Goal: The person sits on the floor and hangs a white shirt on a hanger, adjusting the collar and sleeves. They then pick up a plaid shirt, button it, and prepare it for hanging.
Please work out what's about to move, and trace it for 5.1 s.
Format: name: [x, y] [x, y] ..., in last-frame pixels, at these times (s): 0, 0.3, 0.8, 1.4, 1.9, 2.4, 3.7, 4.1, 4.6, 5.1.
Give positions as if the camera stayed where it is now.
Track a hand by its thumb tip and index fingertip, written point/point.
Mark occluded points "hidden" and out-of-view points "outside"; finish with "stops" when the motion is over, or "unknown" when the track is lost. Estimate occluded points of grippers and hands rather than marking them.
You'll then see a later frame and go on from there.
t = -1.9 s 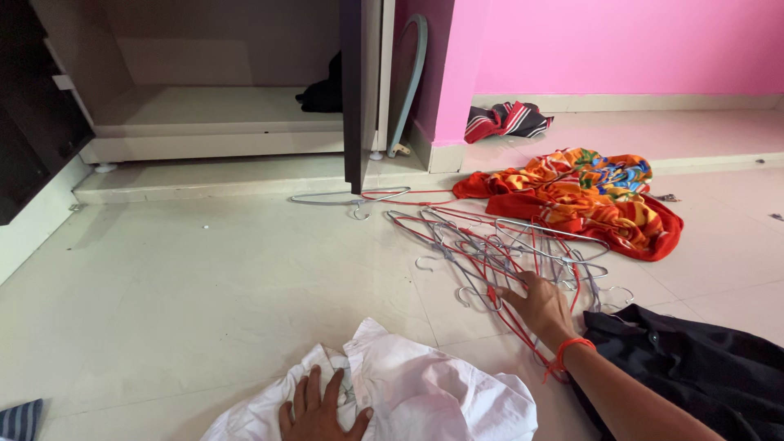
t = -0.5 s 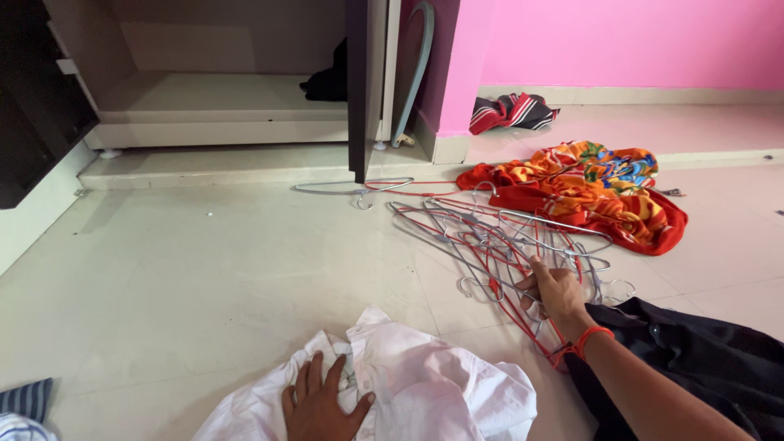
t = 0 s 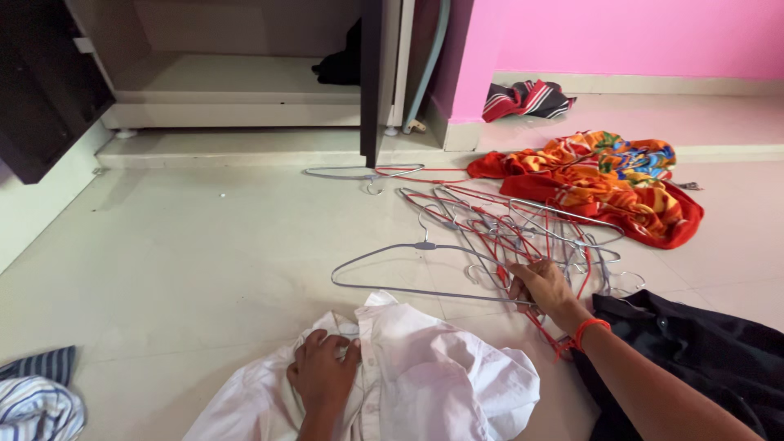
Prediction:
white button-up shirt: [374, 386] [374, 392] [371, 394] [370, 400] [366, 405] [367, 400] outside hidden hidden hidden
grey wire hanger: [425, 267] [415, 283] [415, 297] [411, 303] [365, 319] [354, 290] [251, 73] outside outside outside
left hand: [356, 348]/[346, 346] [355, 359]/[340, 340] [331, 344]/[312, 335] [310, 320]/[302, 318] [335, 300]/[311, 285] [342, 271]/[330, 247] outside outside outside outside
right hand: [511, 261]/[513, 295] [503, 267]/[510, 299] [500, 271]/[516, 299] [502, 268]/[513, 292] [454, 293]/[446, 307] [461, 266]/[449, 274] [563, 77]/[552, 89] outside outside outside

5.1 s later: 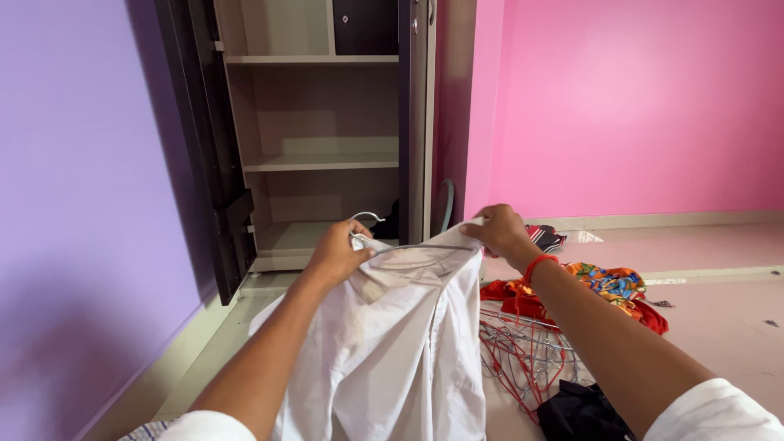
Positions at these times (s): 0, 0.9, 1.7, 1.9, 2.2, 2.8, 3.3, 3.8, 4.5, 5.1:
white button-up shirt: [392, 345] [400, 347] [410, 341] [417, 339] [420, 338] [424, 336] [424, 332] [420, 330] [420, 327] [419, 335]
grey wire hanger: [374, 257] [381, 257] [418, 259] stops
left hand: [374, 253]/[367, 242] [383, 248]/[380, 235] [385, 231]/[377, 237] [368, 237]/[366, 239] [398, 235]/[392, 231] [401, 233]/[402, 242] [418, 244]/[413, 224] [417, 245]/[417, 220] [395, 225]/[395, 196] [375, 237]/[370, 228]
right hand: [464, 229]/[473, 228] [435, 251]/[438, 241] [427, 246]/[431, 232] [434, 242]/[437, 234] [434, 236]/[436, 226] [435, 228]/[439, 220] [450, 227]/[440, 222] [447, 221]/[437, 226] [446, 221]/[437, 223] [446, 229]/[441, 225]

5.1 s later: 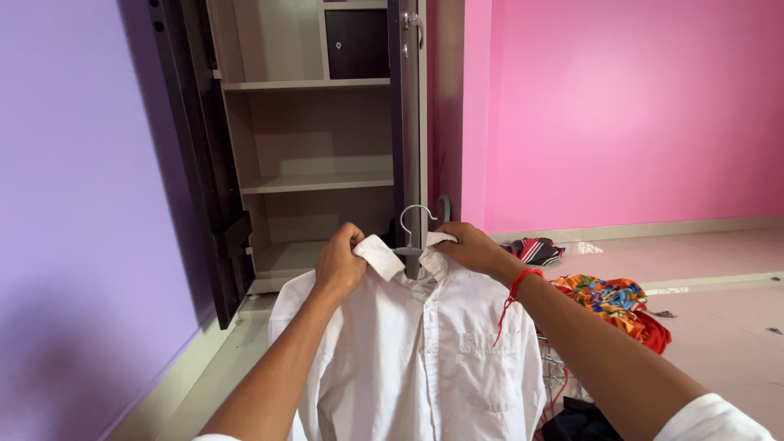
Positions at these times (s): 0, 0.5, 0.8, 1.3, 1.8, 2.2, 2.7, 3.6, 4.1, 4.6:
white button-up shirt: [414, 353] [420, 345] [422, 345] [417, 341] [410, 344] [410, 345] [417, 337] [401, 315] [376, 318] [400, 312]
grey wire hanger: [412, 269] [422, 263] [418, 262] [412, 263] [407, 263] [410, 261] [421, 248] [396, 214] [371, 218] [391, 208]
left hand: [367, 255]/[362, 246] [365, 251]/[353, 252] [359, 256]/[368, 240] [358, 256]/[354, 245] [348, 256]/[359, 239] [359, 254]/[362, 232] [358, 235]/[358, 233] [313, 199]/[304, 200] [287, 212]/[272, 225] [281, 231]/[273, 242]
right hand: [437, 245]/[432, 241] [456, 231]/[451, 216] [453, 232]/[449, 217] [451, 235]/[456, 222] [463, 221]/[452, 237] [431, 241]/[436, 254] [439, 219]/[446, 234] [441, 208]/[448, 209] [452, 216]/[456, 226] [478, 195]/[480, 204]

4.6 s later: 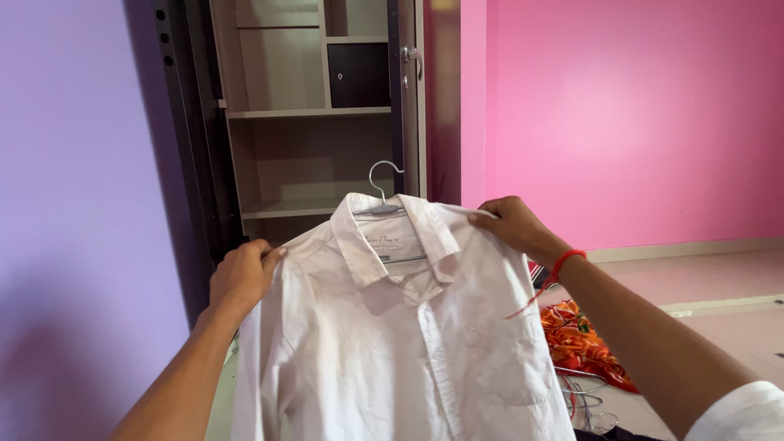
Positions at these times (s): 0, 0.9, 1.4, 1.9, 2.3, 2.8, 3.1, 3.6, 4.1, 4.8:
white button-up shirt: [398, 333] [377, 324] [361, 325] [399, 331] [398, 331] [395, 333] [420, 329] [597, 281] outside outside
grey wire hanger: [388, 230] [375, 217] [357, 214] [389, 218] [391, 217] [396, 219] [423, 205] [649, 120] outside [762, 357]
left hand: [281, 254]/[273, 264] [246, 227]/[248, 232] [228, 214]/[231, 224] [257, 239]/[252, 241] [264, 235]/[261, 242] [268, 234]/[261, 240] [298, 225]/[288, 229] [490, 160]/[483, 164] [678, 198]/[671, 213] [632, 380]/[626, 390]
right hand: [472, 216]/[475, 225] [481, 231]/[480, 242] [474, 250]/[469, 250] [495, 237]/[494, 231] [501, 232]/[502, 238] [505, 233]/[501, 233] [535, 216]/[536, 219] outside outside outside

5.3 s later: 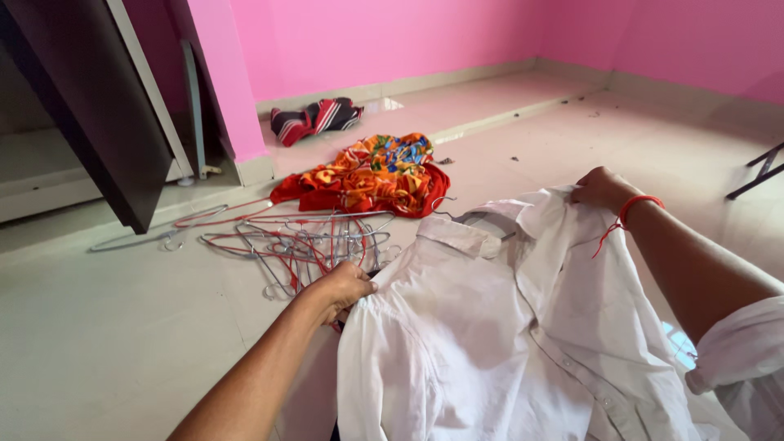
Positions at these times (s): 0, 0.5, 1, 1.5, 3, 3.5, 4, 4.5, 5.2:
white button-up shirt: [514, 331] [479, 342] [455, 313] [449, 321] [450, 327] outside stops
grey wire hanger: [478, 230] [455, 284] [428, 253] [423, 270] [420, 271] [420, 282] [420, 282] hidden hidden
left hand: [378, 286]/[378, 293] [356, 330]/[343, 325] [346, 304]/[339, 299] [338, 316]/[336, 313] [354, 320]/[335, 299] [288, 322]/[266, 294] [91, 387]/[45, 348] outside unknown
right hand: [573, 200]/[579, 189] [541, 257]/[548, 255] [512, 236]/[513, 234] [499, 248]/[506, 239] [450, 272]/[455, 258] [429, 243]/[434, 231] [333, 265]/[336, 251] [42, 367]/[69, 339] outside

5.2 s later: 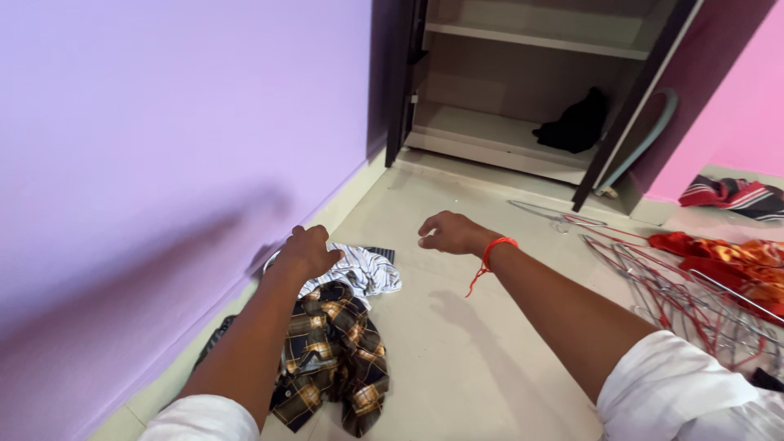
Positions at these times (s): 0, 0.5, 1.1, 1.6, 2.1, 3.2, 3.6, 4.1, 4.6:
dark and yellow plaid shirt: [328, 355] [328, 355] [320, 325] [339, 288] [449, 259] [689, 267] [755, 270] outside outside
left hand: [340, 254]/[321, 245] [330, 279]/[317, 273] [318, 289]/[310, 282] [344, 196]/[336, 205] [427, 134]/[417, 139] [633, 131]/[616, 127] [709, 133]/[682, 123] [642, 155]/[624, 142] [704, 166]/[706, 160]
right hand: [421, 243]/[422, 235] [367, 270]/[369, 262] [370, 285]/[371, 279] [345, 257]/[353, 244] [465, 150]/[451, 150] [719, 169]/[708, 161] [669, 181]/[672, 193] [748, 165]/[755, 177] [738, 140]/[681, 173]

